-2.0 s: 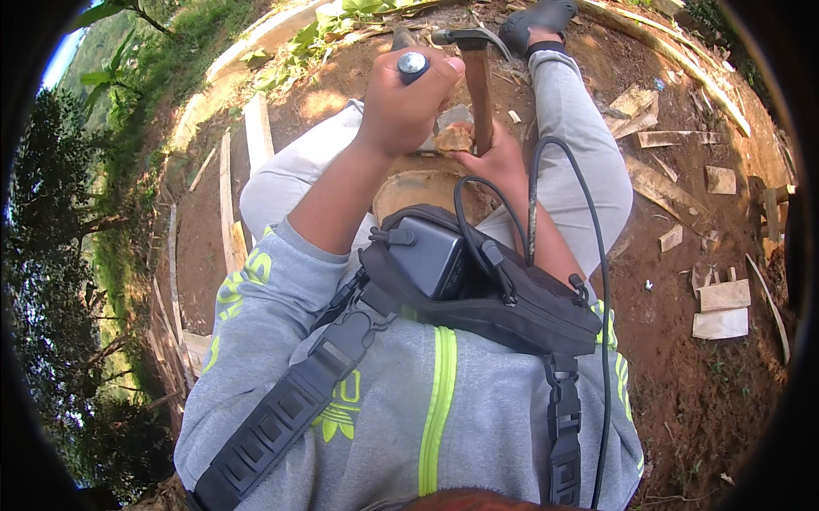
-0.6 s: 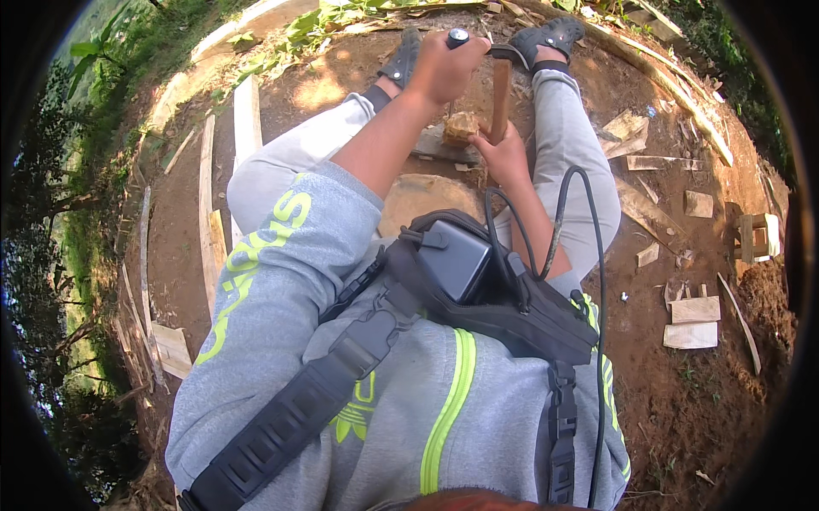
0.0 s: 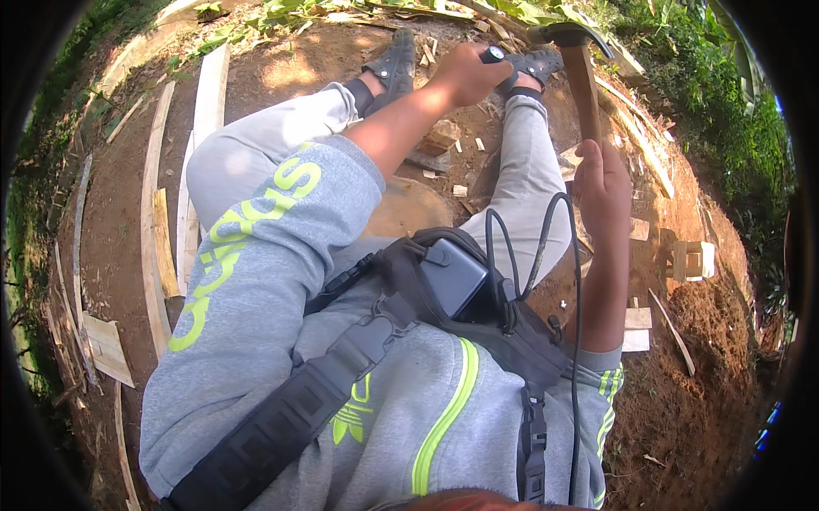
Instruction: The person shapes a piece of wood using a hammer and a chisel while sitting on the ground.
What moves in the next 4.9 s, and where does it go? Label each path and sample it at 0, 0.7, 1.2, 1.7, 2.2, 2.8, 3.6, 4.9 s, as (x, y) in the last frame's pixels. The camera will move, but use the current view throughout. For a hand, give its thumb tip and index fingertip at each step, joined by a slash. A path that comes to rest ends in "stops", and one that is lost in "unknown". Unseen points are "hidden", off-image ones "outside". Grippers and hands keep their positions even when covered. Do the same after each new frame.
claw hammer with wooden handle: (584, 100) (599, 89) (596, 91) (582, 113) (611, 112) (578, 111) (591, 117) (549, 126)
blue-handled chisel: (473, 77) (479, 81) (481, 85) (481, 89) (483, 91) (487, 99) (478, 98) (473, 100)
left hand: (510, 71)/(498, 77) (513, 75)/(499, 79) (519, 81)/(505, 84) (517, 88)/(507, 90) (519, 92)/(508, 92) (527, 106)/(507, 100) (513, 101)/(501, 99) (503, 102)/(489, 104)
right hand: (586, 143)/(576, 161) (589, 138)/(581, 161) (585, 140)/(580, 158) (573, 160)/(571, 178) (601, 155)/(583, 174) (577, 157)/(571, 176) (569, 163)/(565, 179) (560, 163)/(560, 180)

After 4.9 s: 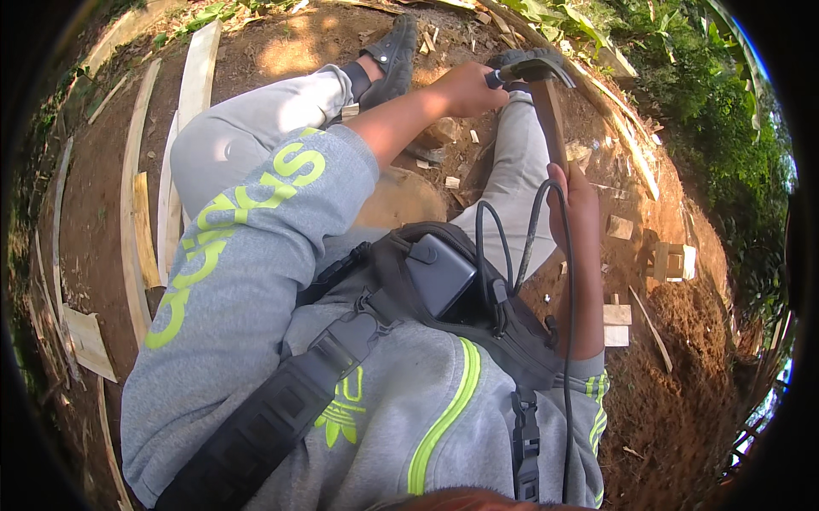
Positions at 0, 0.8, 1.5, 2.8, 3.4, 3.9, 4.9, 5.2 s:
claw hammer with wooden handle: (552, 125) (534, 149) (477, 153) (469, 139) (518, 121) (516, 126) (471, 122) (481, 120)
blue-handled chisel: (475, 92) (462, 86) (402, 63) (496, 99) (501, 37) (452, 115) (394, 120) (401, 130)
small rough wood block: (439, 133) (439, 133) (439, 133) (442, 154) (521, 141) (510, 148) (449, 132) (452, 141)
left hand: (506, 97)/(490, 98) (499, 82)/(481, 85) (425, 31)/(406, 55) (542, 102)/(512, 90) outside (465, 157)/(472, 109) (411, 140)/(402, 120) (415, 149)/(410, 130)
right hand: (559, 164)/(557, 180) (524, 178)/(512, 191) (478, 189)/(490, 194) (446, 133)/(448, 131) (516, 132)/(489, 116) (508, 129)/(483, 118) (451, 136)/(455, 138) (459, 133)/(464, 135)

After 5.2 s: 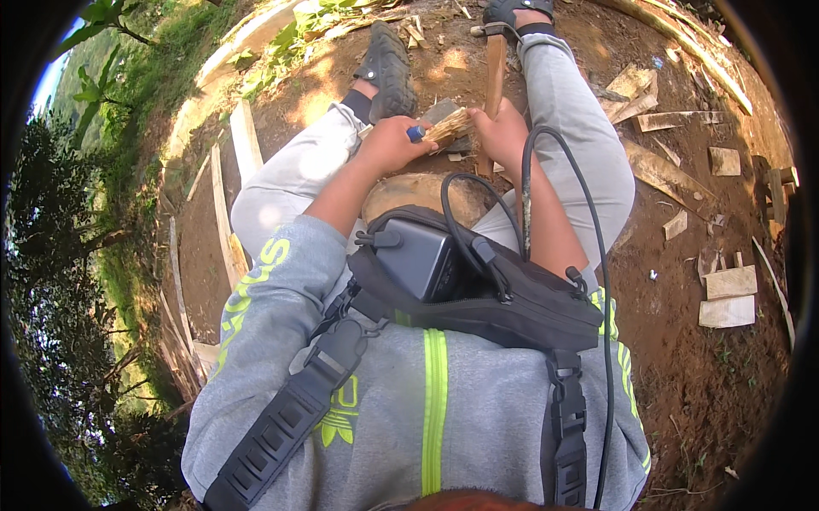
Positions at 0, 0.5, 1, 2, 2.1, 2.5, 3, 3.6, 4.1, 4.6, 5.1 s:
claw hammer with wooden handle: (493, 87) (474, 93) (474, 100) (476, 90) (477, 91) (478, 89) (479, 83) outside outside outside outside
blue-handled chisel: (415, 134) (415, 136) (404, 105) (425, 61) (420, 61) (413, 61) (413, 58) (439, 41) (437, 44) (429, 49) (429, 51)
left hand: (435, 147)/(427, 129) (435, 155)/(431, 134) (432, 101)/(425, 103) (440, 17)/(442, 42) (432, 15)/(436, 40) (417, 15)/(422, 32) (417, 9)/(428, 33) (455, 10)/(453, 32) (450, 11)/(450, 32) (442, 15)/(447, 38) (441, 17)/(445, 40)
right hand: (473, 112)/(486, 111) (467, 128)/(476, 119) (469, 133)/(478, 126) (461, 122)/(473, 114) (463, 122)/(474, 114) (458, 121)/(471, 111) (463, 115)/(478, 110) (548, 27)/(558, 43) (530, 12)/(545, 38) (518, 16)/(541, 45) (513, 32)/(536, 55)

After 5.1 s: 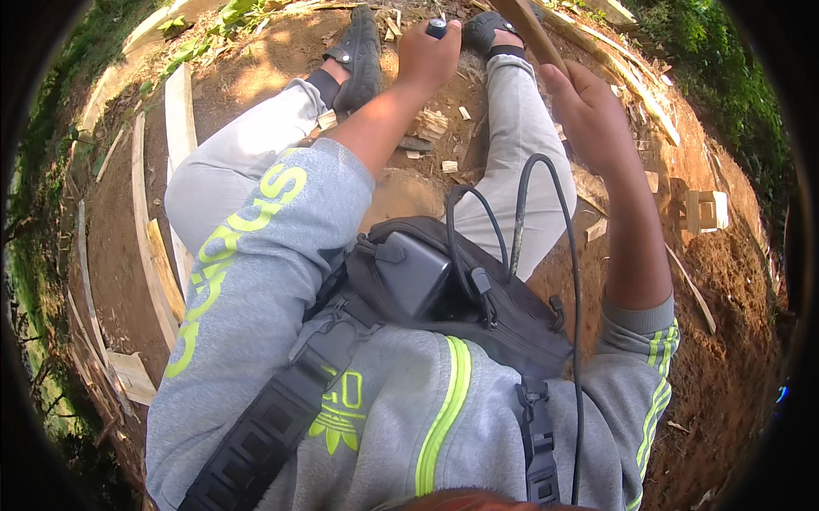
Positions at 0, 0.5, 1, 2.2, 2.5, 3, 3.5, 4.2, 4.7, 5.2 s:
claw hammer with wooden handle: (532, 31) (541, 41) (541, 51) (466, 102) (443, 104) (458, 98) (516, 103) (571, 116) (553, 111) (441, 91)
blue-handled chisel: (431, 51) (434, 52) (440, 59) (373, 99) (363, 101) (429, 76) (436, 93) (444, 97) (439, 99) (413, 69)
left hand: (458, 24)/(448, 45) (463, 27)/(452, 46) (472, 33)/(458, 50) (392, 86)/(386, 106) (343, 57)/(349, 82) (470, 51)/(442, 68) (486, 104)/(449, 104) (484, 102)/(462, 105) (473, 98)/(453, 103) (444, 44)/(431, 58)
right hand: (545, 70)/(548, 90) (556, 79)/(558, 98) (555, 93)/(561, 108) (452, 121)/(457, 127) (432, 128)/(433, 135) (444, 120)/(441, 125) (497, 121)/(491, 126) (550, 178)/(551, 183) (549, 169)/(541, 179) (422, 137)/(438, 113)

